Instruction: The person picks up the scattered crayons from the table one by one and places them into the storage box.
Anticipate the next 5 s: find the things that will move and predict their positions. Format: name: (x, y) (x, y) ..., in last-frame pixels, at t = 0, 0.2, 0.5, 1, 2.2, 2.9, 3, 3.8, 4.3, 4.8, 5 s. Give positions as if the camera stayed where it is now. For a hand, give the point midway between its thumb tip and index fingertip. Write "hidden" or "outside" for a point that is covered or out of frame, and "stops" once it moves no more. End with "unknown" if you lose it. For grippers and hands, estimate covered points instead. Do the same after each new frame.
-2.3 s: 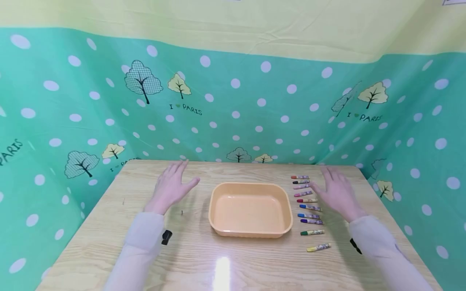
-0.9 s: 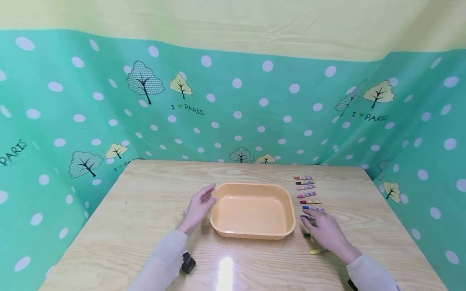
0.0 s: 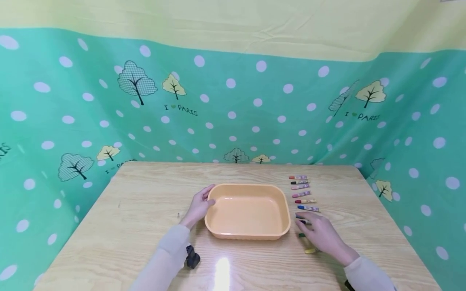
orange crayon: (298, 177) (298, 177) (298, 177) (298, 177) (296, 177) (298, 175) (297, 174) (290, 170) (265, 180) (250, 188) (245, 192)
right hand: (295, 219) (297, 213) (305, 193) (309, 174) (299, 179) (300, 177) (299, 177) (291, 172) (268, 182) (252, 191) (247, 194)

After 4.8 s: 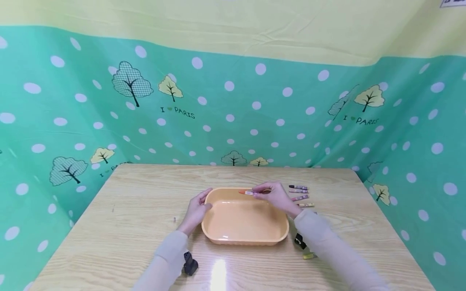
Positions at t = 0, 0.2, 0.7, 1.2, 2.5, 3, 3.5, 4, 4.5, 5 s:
orange crayon: (248, 192) (244, 196) (243, 202) stops
right hand: (251, 195) (245, 198) (244, 204) (243, 203) (284, 180) (303, 181) (301, 185) (300, 188) (300, 187) (298, 180)

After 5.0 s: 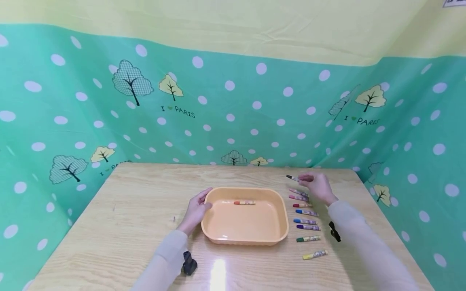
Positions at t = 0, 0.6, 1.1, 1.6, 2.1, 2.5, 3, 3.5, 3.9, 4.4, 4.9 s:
black crayon: (294, 179) (276, 181) (259, 190) (247, 198) (244, 201) (244, 204) stops
right hand: (298, 181) (279, 183) (262, 192) (249, 200) (244, 203) (246, 206) (245, 203) (245, 198) (251, 190) (291, 181) (299, 189)

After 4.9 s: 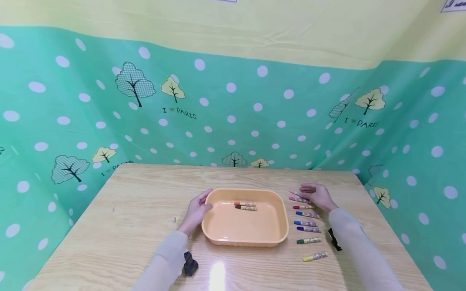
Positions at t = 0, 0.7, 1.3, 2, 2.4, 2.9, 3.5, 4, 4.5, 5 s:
light pink crayon: (299, 194) (298, 193) (300, 192) (282, 189) (265, 193) (248, 199) (245, 206) (245, 208) stops
right hand: (299, 190) (299, 192) (301, 191) (284, 189) (266, 195) (249, 200) (244, 206) (244, 209) (243, 207) (245, 202)

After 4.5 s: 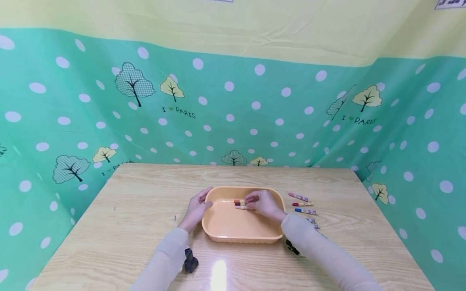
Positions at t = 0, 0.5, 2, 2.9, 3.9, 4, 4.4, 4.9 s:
bright pink crayon: (298, 196) (298, 196) (297, 196) (299, 196) (276, 189) (270, 190) (252, 202) (244, 207)
right hand: (243, 205) (244, 200) (298, 195) (301, 197) (277, 190) (273, 194) (254, 204) (245, 208)

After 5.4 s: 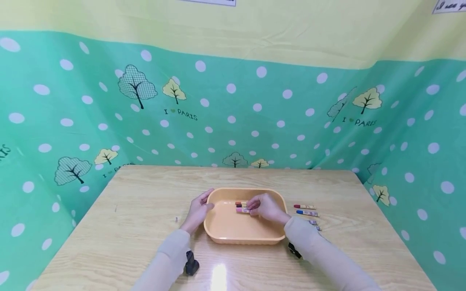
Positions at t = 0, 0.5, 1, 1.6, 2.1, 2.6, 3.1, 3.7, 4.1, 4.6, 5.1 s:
red crayon: (304, 206) (304, 206) (304, 206) (304, 206) (304, 206) (303, 205) (302, 203) (298, 193) (289, 188) (267, 194) (252, 202)
right hand: (246, 212) (246, 210) (248, 202) (285, 187) (303, 198) (304, 204) (304, 205) (301, 195) (292, 190) (270, 196) (253, 204)

